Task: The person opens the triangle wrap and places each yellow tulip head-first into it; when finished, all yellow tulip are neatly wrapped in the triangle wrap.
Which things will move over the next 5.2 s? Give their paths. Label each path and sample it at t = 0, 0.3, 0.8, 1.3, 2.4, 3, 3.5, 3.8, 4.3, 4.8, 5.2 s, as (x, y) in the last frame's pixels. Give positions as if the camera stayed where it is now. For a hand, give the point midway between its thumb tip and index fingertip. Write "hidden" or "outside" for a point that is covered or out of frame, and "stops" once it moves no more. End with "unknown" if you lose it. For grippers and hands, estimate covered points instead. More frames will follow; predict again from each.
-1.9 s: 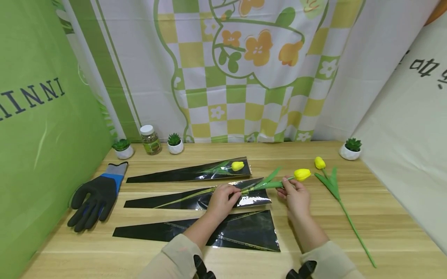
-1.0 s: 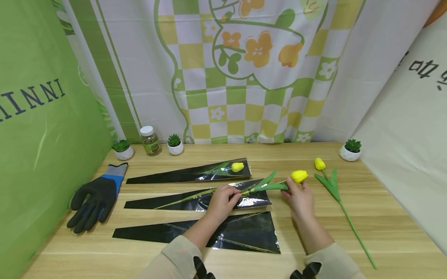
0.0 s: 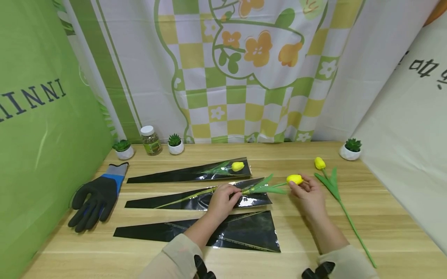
yellow tulip with green stem: (243, 192) (236, 193) (225, 195) (214, 196) (201, 193) (199, 189) stops
black and clear triangle wrap: (206, 198) (206, 198) (206, 198) (205, 198) (205, 193) (203, 189) stops
left hand: (245, 192) (245, 191) (245, 191) (245, 191) (244, 187) (242, 184) (242, 181) (242, 183) (254, 207) (261, 222) (260, 222)
right hand: (296, 177) (289, 180) (281, 184) (269, 188) (256, 190) (261, 186) (280, 188) (301, 189) (334, 194) (342, 201) (342, 203)

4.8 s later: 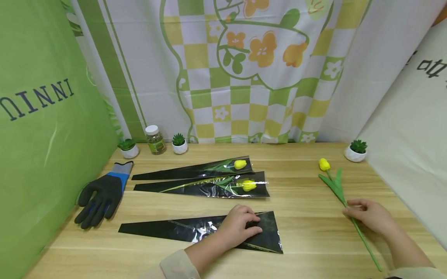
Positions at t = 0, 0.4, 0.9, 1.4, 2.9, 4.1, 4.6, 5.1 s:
yellow tulip with green stem: (346, 205) (347, 206) (344, 205) (333, 194) (298, 200) (283, 202) stops
black and clear triangle wrap: (209, 231) (208, 229) (207, 227) (208, 221) stops
left hand: (264, 223) (263, 223) (262, 222) (261, 212) stops
right hand: (347, 203) (347, 205) (345, 204) (327, 198) (296, 199) (282, 203) (299, 196) (316, 187)

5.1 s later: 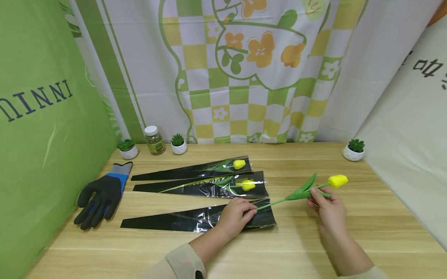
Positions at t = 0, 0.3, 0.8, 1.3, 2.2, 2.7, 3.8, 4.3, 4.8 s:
yellow tulip with green stem: (284, 200) (284, 201) (272, 205) (266, 206) (266, 207) (257, 210) (227, 215) (217, 216) (211, 217)
right hand: (314, 186) (316, 187) (305, 194) (298, 195) (317, 188) (311, 198) (282, 208) (273, 209) (267, 210)

